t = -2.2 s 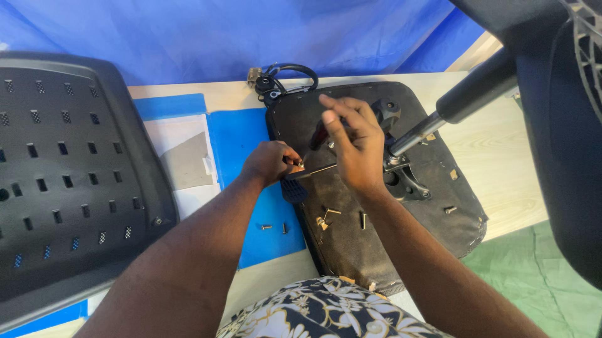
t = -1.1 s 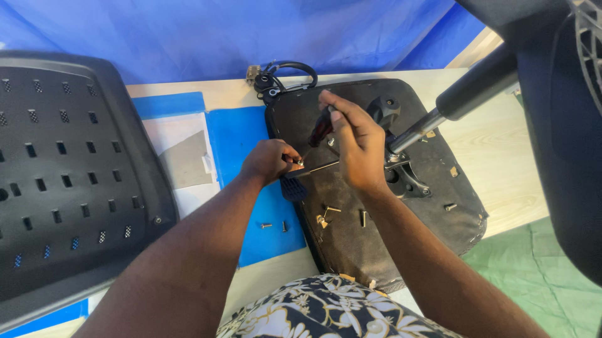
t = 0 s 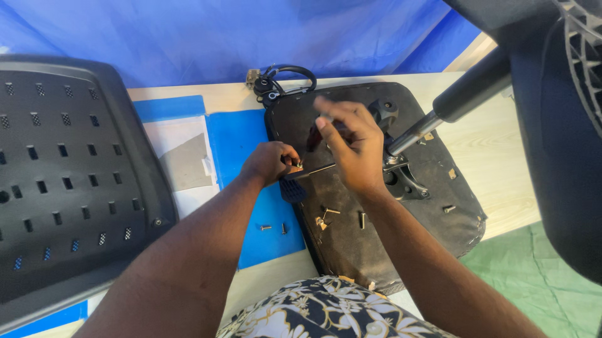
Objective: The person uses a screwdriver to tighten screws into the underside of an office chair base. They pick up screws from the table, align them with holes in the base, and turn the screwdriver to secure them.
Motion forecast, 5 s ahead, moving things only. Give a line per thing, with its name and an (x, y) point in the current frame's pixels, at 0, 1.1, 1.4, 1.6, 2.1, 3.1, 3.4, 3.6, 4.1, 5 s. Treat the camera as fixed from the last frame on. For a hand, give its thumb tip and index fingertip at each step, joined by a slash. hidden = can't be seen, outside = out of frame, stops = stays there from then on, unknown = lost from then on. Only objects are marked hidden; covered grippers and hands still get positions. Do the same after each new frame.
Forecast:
right hand: (322, 123)/(319, 107) (327, 114)/(318, 94) (328, 117)/(316, 102) (317, 123)/(315, 104) (318, 123)/(315, 110) (321, 114)/(308, 98) (321, 115)/(311, 105) (322, 113)/(311, 98) (322, 120)/(318, 98) (320, 123)/(317, 103)

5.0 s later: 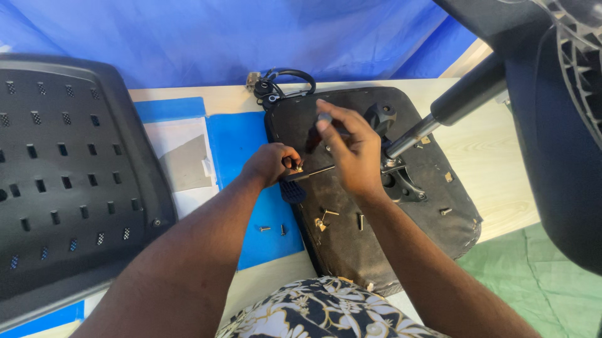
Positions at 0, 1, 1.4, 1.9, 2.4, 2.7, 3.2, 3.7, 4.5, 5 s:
right hand: (323, 126)/(320, 108) (318, 129)/(315, 110) (317, 131)/(314, 112) (321, 129)/(318, 111) (323, 123)/(313, 104) (315, 129)/(313, 113) (318, 126)/(314, 111) (321, 123)/(311, 108) (314, 130)/(312, 115) (315, 128)/(308, 115)

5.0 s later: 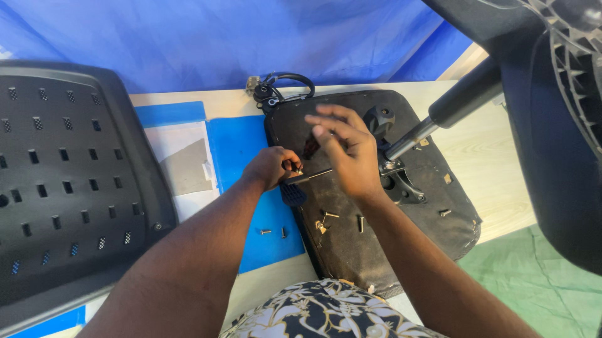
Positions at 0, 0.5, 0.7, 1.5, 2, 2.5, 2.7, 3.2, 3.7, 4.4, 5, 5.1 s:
right hand: (317, 131)/(310, 118) (325, 130)/(314, 114) (313, 135)/(312, 118) (322, 133)/(318, 116) (313, 136)/(311, 120) (327, 133)/(316, 117) (315, 134)/(313, 119) (314, 133)/(312, 116) (323, 129)/(317, 110) (328, 123)/(322, 107) (312, 132)/(309, 112) (311, 131)/(309, 113)

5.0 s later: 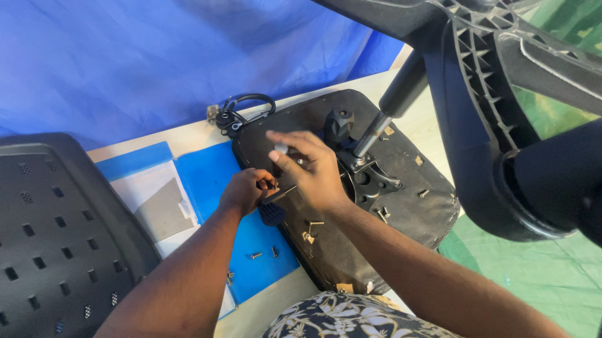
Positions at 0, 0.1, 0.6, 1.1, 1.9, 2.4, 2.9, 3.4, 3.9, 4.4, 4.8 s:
red and black screwdriver: (279, 163) (282, 164) (281, 164) (289, 161) (294, 166) (289, 168) (288, 169) (320, 158) (390, 169) stops
metal screw: (276, 187) (275, 187) (278, 185) (278, 185) (280, 183) (281, 183) (278, 184) (282, 188) (286, 192) (290, 197) (290, 197)
left hand: (275, 193)/(272, 185) (276, 193)/(272, 184) (276, 191)/(272, 182) (277, 190)/(272, 181) (277, 188)/(273, 178) (276, 189)/(273, 180) (274, 187)/(272, 181) (269, 165)/(262, 162) (306, 169)/(295, 168) (334, 216)/(326, 214) (328, 229)/(313, 220)
right hand: (276, 157)/(270, 138) (277, 155)/(272, 138) (281, 155)/(268, 137) (282, 154)/(286, 138) (301, 162)/(309, 152) (293, 175)/(297, 157) (295, 165)/(297, 155) (321, 159)/(337, 166) (396, 198)/(401, 189) (402, 189)/(415, 183) (403, 185)/(411, 185)

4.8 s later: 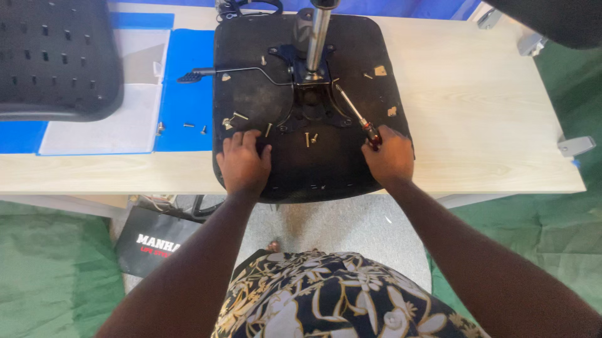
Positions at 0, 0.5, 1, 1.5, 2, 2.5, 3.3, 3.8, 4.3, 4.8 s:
red and black screwdriver: (362, 120) (438, 129) (405, 135) (380, 133) (433, 130) (433, 136) (415, 142) (414, 147) (417, 144) (419, 143)
metal screw: (402, 160) (399, 158) (389, 177) (377, 176) (384, 172) (386, 173) (403, 179) stops
left hand: (268, 148)/(256, 133) (267, 142)/(256, 134) (354, 165)/(351, 158) (374, 176)/(369, 170) (373, 178)/(367, 172) stops
right hand: (366, 144)/(374, 147) (407, 156)/(413, 158) (390, 172)/(405, 165) (367, 172)/(384, 162) (443, 137)/(448, 119) (436, 134)/(445, 95) (414, 136)/(416, 106) (408, 136)/(412, 108) (410, 134)/(413, 107) (413, 133)/(416, 104)

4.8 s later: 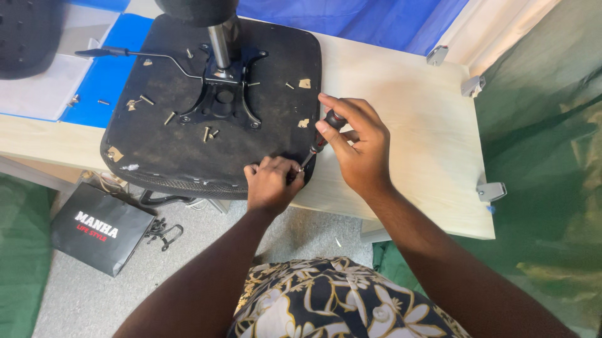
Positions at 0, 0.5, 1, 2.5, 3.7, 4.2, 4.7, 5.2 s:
right hand: (319, 126)/(320, 95) (325, 125)/(325, 99) (320, 129)/(321, 95) (315, 126)/(313, 95) (331, 118)/(318, 100) (316, 129)/(316, 103) (338, 123)/(331, 101) (328, 118)/(331, 94)

